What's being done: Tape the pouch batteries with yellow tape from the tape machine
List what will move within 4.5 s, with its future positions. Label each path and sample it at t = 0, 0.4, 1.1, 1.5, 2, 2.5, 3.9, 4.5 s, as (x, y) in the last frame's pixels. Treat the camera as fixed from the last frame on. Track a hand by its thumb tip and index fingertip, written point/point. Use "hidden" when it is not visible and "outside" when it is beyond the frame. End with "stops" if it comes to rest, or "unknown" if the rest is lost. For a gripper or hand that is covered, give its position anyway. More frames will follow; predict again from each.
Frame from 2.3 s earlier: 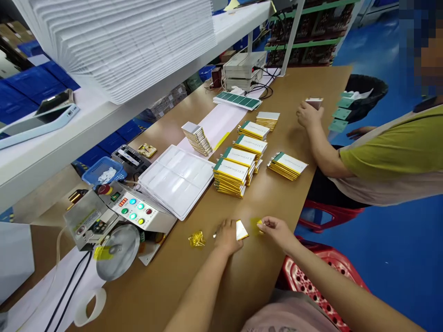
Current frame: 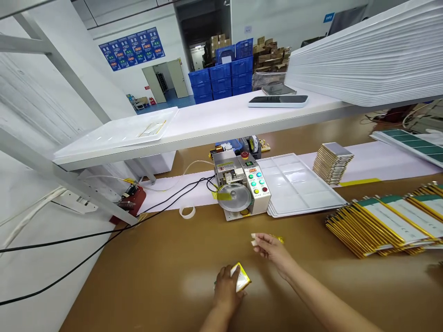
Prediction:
yellow tape strip: (223, 196) (223, 196) (229, 200) (286, 246) (279, 242) hidden hidden hidden
yellow tape strip: hidden hidden hidden hidden hidden hidden (198, 208) (235, 240)
left hand: (246, 294)/(240, 266) (214, 196)/(212, 199) (224, 206)/(226, 206) (276, 246)/(276, 243) (279, 243)/(265, 227) (211, 201)/(213, 200) (198, 203)/(198, 204) (236, 242)/(238, 250)
right hand: (255, 237)/(254, 237) (264, 255)/(264, 255) (271, 264)/(271, 265) (304, 271)/(305, 271) (315, 286)/(315, 283) (303, 281)/(302, 279) (307, 292)/(307, 290) (241, 242)/(239, 237)

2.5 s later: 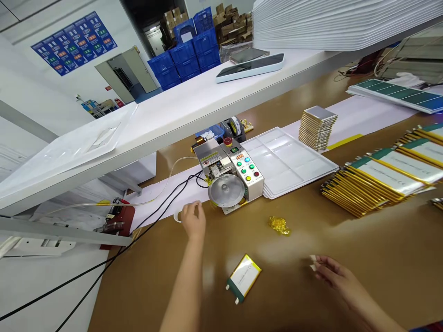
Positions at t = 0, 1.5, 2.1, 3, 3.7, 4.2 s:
yellow tape strip: hidden (192, 214) (236, 245) (259, 262) (248, 249) (288, 226)
left hand: (202, 206)/(203, 204) (190, 209)/(190, 209) (237, 248)/(242, 255) (260, 272)/(258, 272) (243, 257)/(248, 265) (266, 279)/(251, 263)
right hand: (313, 263)/(311, 259) (320, 274)/(319, 270) (242, 249)/(240, 241) (259, 247)/(259, 238) (267, 240)/(260, 233) (285, 224)/(289, 218)

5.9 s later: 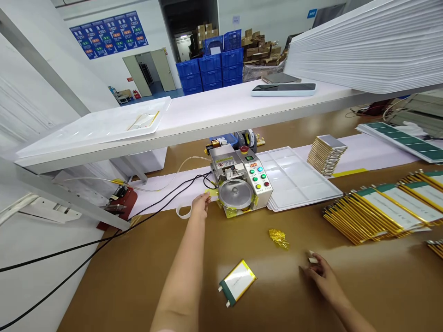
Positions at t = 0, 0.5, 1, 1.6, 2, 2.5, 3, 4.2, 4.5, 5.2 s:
small stack of pouch batteries: (237, 282) (237, 282) (242, 274) (246, 276) (243, 271) (248, 276) (245, 274) (258, 272) (259, 272) (256, 265)
yellow tape strip: (213, 197) (254, 242) (275, 258) (272, 272) (273, 271) (274, 272) (262, 272) (275, 268) (275, 268) (269, 261)
left hand: (209, 188)/(210, 193) (249, 240)/(251, 244) (251, 281)/(238, 250) (254, 271)/(245, 257) (250, 264)/(246, 255) (250, 294)/(265, 300) (256, 283)/(240, 263) (262, 275)/(257, 254) (262, 265)/(257, 253) (258, 254)/(253, 250)
right hand: (306, 263)/(310, 254) (266, 260)/(263, 231) (281, 258)/(283, 262) (279, 275)/(285, 280) (280, 273)/(285, 277) (282, 274)/(286, 276) (267, 273)/(272, 274) (273, 263)/(277, 266) (273, 263)/(277, 265) (276, 247)/(271, 254)

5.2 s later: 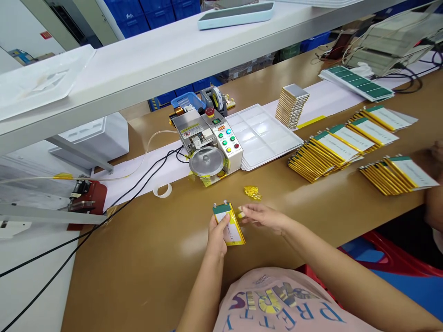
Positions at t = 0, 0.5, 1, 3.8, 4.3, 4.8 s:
small stack of pouch batteries: (229, 224) (237, 227) (218, 236) hidden (189, 237) (189, 237)
tall stack of pouch batteries: (317, 155) (317, 155) (317, 155) (311, 149) (325, 158) (311, 209)
left hand: (229, 215)/(227, 213) (227, 217)/(229, 214) (216, 226)/(214, 225) (227, 204)/(224, 199) (326, 154)/(334, 147) (313, 214)/(315, 198)
right hand: (243, 204)/(242, 211) (234, 213)/(236, 216) (246, 218)/(247, 212) (299, 170)/(311, 165) (297, 184)/(308, 180) (298, 226)/(295, 218)

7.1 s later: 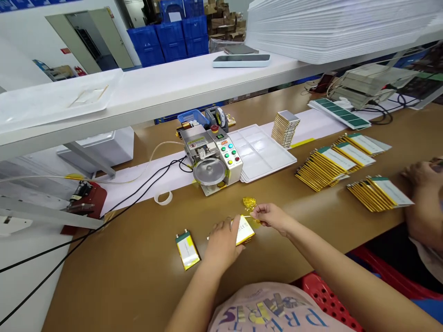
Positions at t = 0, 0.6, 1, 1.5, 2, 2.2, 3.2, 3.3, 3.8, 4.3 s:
small stack of pouch batteries: (188, 250) (188, 250) (188, 250) (188, 250) (188, 250) (188, 250) (156, 257) stops
single pouch battery: hidden hidden (249, 241) (187, 245) (192, 241) (202, 222) (210, 222) (210, 222) (206, 226) (194, 232)
yellow tape strip: (251, 219) (249, 220) (259, 226) hidden hidden hidden hidden hidden hidden hidden
left hand: (242, 249)/(240, 219) (242, 246)/(245, 223) (259, 258)/(266, 238) (195, 256)/(192, 236) (198, 249)/(195, 228) (209, 231)/(206, 210) unknown
right hand: (249, 214)/(256, 217) (253, 209)/(255, 209) (250, 201)/(230, 209) (260, 195)/(258, 197) (251, 214)/(252, 213) (253, 216)/(253, 215) (259, 217)/(259, 217) (261, 217)/(260, 217) (245, 197)/(244, 195) (232, 174)/(232, 178)

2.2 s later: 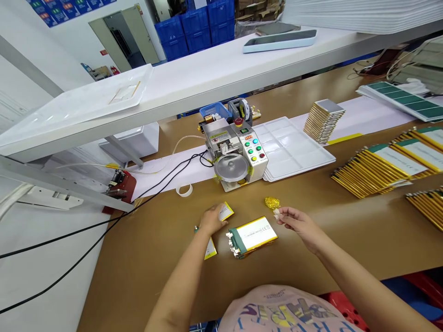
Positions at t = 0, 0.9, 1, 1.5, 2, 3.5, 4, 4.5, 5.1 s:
small stack of pouch batteries: (206, 245) (177, 241) stops
single pouch battery: (221, 215) (228, 215) (228, 215) (224, 219) (213, 224) stops
yellow tape strip: hidden hidden hidden (249, 172) (252, 171) (280, 223) (276, 221) (282, 224) (277, 220)
right hand: (278, 215)/(277, 214) (284, 217)/(283, 216) (286, 217)/(285, 217) (269, 194)/(268, 192) (256, 168)/(255, 173) (291, 224)/(288, 220) (284, 216)/(281, 217) (286, 218)/(288, 219) (280, 218)/(284, 220)

